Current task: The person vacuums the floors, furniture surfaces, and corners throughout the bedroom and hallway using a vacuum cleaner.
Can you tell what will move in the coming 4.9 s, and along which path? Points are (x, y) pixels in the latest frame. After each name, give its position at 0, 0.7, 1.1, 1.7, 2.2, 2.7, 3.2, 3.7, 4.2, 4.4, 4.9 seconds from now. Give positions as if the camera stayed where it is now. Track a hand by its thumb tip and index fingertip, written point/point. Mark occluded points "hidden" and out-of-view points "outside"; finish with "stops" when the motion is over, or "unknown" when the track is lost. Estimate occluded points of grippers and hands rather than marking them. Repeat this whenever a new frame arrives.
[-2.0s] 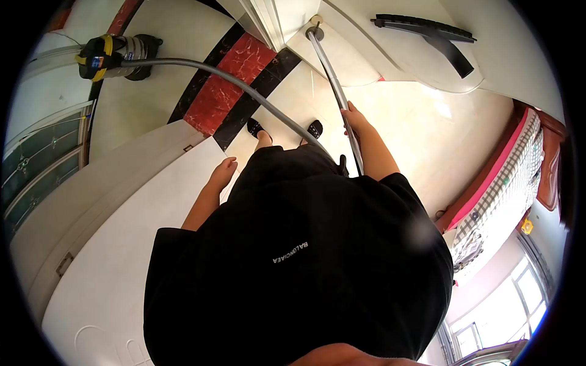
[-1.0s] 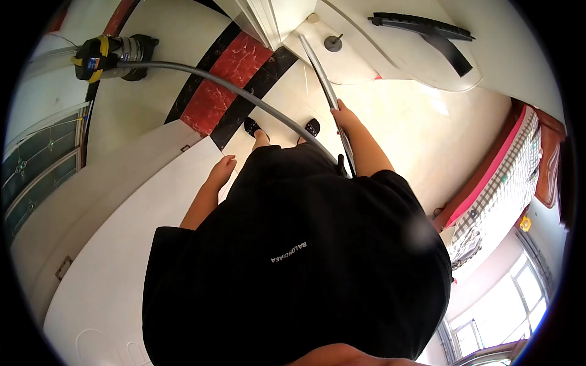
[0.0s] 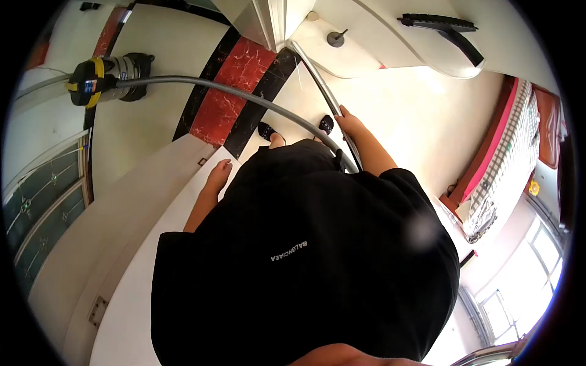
metal vacuum wand with grey hose: (330, 96) (319, 79) (325, 83) (320, 85) (334, 101) (325, 87) (324, 71) (330, 72) (325, 80) (314, 71) (302, 88)
small round cream-colored jar: (312, 16) (312, 16) (312, 16) (312, 16) (313, 42) (318, 44) stops
left hand: (231, 165)/(230, 161) (208, 167)/(207, 164) (215, 160)/(215, 156) (217, 162)/(217, 158) (218, 161)/(217, 157) (219, 158)/(219, 153) (215, 174)/(214, 172) (334, 105)/(334, 108) (324, 106)/(321, 106) (302, 106)/(298, 103) (279, 133)/(269, 106)
right hand: (336, 116)/(342, 106) (317, 90)/(323, 77) (325, 98)/(331, 89) (323, 105)/(326, 93) (337, 135)/(343, 121) (327, 107)/(333, 95) (322, 79)/(328, 68) (354, 74)/(349, 70) (431, 129)/(425, 112) (497, 289)/(509, 278) (463, 345)/(468, 339)

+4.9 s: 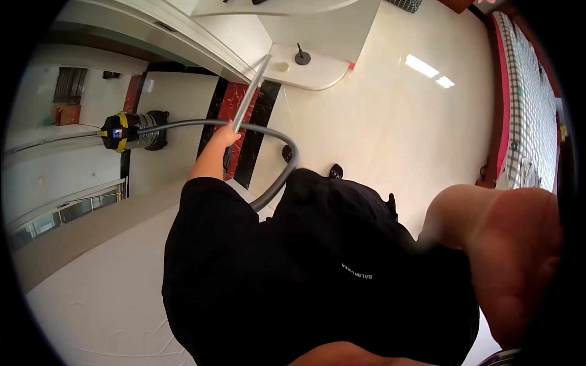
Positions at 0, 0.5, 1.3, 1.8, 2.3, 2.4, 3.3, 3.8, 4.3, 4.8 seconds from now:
metal vacuum wand with grey hose: (248, 96) (244, 87) (255, 92) (246, 83) (240, 110) (240, 116) (251, 113) (248, 114) (255, 85) (248, 116)
left hand: (238, 137)/(228, 118) (237, 124)/(228, 108) (243, 133)/(238, 116) (241, 122)/(233, 111) (233, 160)/(226, 152) (235, 170)/(227, 160) (246, 172)/(235, 158) (246, 173)/(235, 160) (258, 121)/(248, 113) (246, 173)/(235, 156)

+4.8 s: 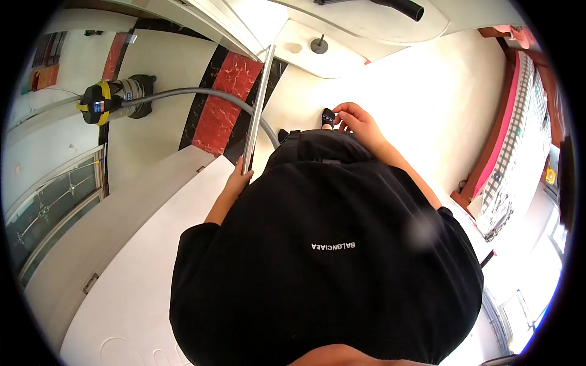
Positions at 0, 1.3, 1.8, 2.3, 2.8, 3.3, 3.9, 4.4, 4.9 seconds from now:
metal vacuum wand with grey hose: (257, 108) (262, 85) (256, 97) (267, 69) (244, 109) (248, 92) (255, 85) (244, 107) (268, 81)
left hand: (250, 169)/(240, 151) (259, 137)/(246, 120) (240, 154)/(235, 138) (246, 116)/(237, 101) (233, 148)/(228, 133) (235, 141)/(229, 127) (244, 130)/(237, 117) (225, 172)/(219, 147) (247, 135)/(242, 113)
right hand: (341, 115)/(335, 113) (339, 121)/(332, 119) (334, 129)/(328, 127) (337, 147)/(331, 142) (326, 139)/(322, 135) (321, 142)/(317, 138) (323, 147)/(317, 143) (327, 154)/(321, 151) (327, 150)/(322, 146)

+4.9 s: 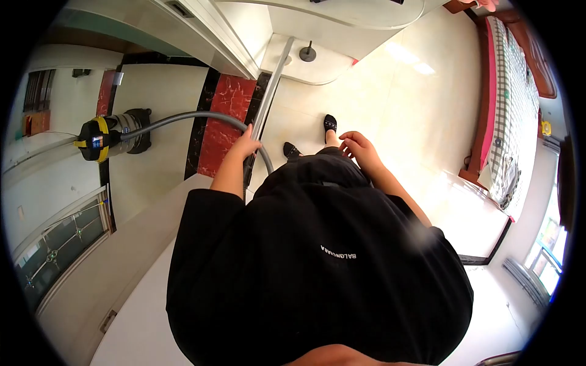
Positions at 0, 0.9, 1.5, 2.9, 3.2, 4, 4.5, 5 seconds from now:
metal vacuum wand with grey hose: (270, 90) (271, 92) (263, 88) (292, 93) (287, 88) (289, 91) (290, 87) (287, 99)
black stand with round base: (308, 53) (308, 53) (308, 53) (292, 45) (275, 37) stops
left hand: (258, 146)/(249, 126) (263, 145)/(254, 124) (263, 133)/(248, 117) (294, 157)/(281, 138) (302, 131)/(283, 117) (313, 144)/(289, 125) (315, 137)/(291, 119) (314, 150)/(290, 132)
right hand: (346, 141)/(340, 138) (349, 140)/(342, 139) (336, 140)/(330, 139) (283, 120)/(286, 128) (282, 101)/(286, 107) (290, 112)/(294, 118) (292, 99)/(296, 105) (288, 115)/(292, 121)

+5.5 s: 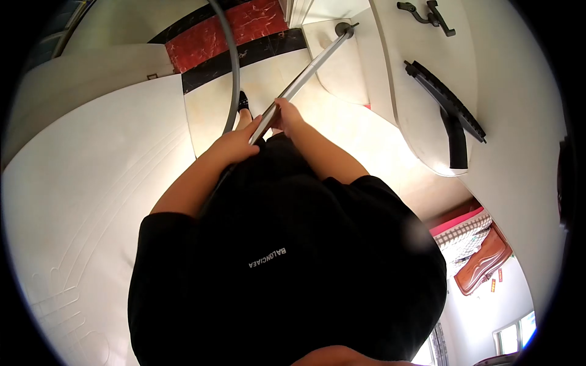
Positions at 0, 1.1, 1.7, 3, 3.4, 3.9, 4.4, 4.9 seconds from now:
metal vacuum wand with grey hose: (292, 89) (267, 111) (273, 92) (260, 102) (261, 105) (256, 102) (260, 102) (244, 110)
small round cream-colored jar: (325, 42) (325, 42) (325, 42) (322, 45) (323, 48) (314, 47) (307, 54) (305, 75)
left hand: (255, 152)/(259, 117) (209, 196)/(217, 158) (238, 166)/(235, 129) (220, 172)/(218, 146) (219, 178)/(218, 150) (211, 187)/(209, 157) (218, 180)/(217, 150) (211, 187)/(206, 157)
right hand: (276, 98)/(271, 105) (237, 138)/(232, 151) (256, 109)/(251, 121) (305, 114)/(301, 114) (302, 114)/(299, 114) (315, 110)/(313, 110) (314, 114)/(312, 114) (314, 119)/(312, 119)

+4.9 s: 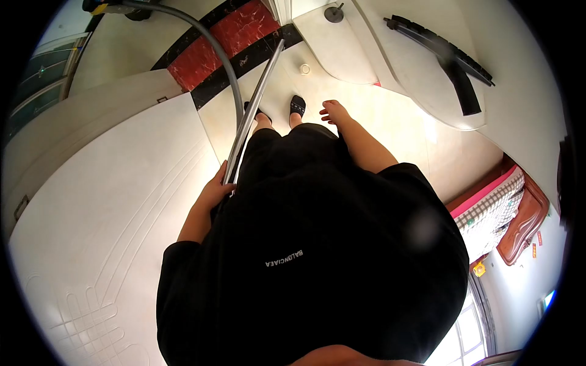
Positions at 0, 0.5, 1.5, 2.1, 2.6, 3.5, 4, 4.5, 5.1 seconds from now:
metal vacuum wand with grey hose: (253, 108) (247, 103) (271, 121) (274, 110) (274, 106) (259, 83) (275, 89) (286, 91) (318, 149)
small round cream-colored jar: (305, 69) (305, 69) (304, 67) (316, 20) (317, 12) stops
left hand: (234, 187)/(225, 159) (224, 182)/(217, 158) (221, 190)/(217, 188) (226, 189)/(221, 187) (227, 184)/(223, 183) (224, 164)/(219, 141) (237, 130)/(239, 104) (260, 130)/(260, 104) (274, 191)/(275, 163)
right hand: (323, 103)/(322, 105) (299, 99)/(302, 99) (305, 74)/(309, 63) (315, 24)/(323, 21) (304, 50)/(313, 42) (263, 71)/(264, 74) (157, 259)/(137, 248) (282, 349)/outside (357, 289)/(359, 287)

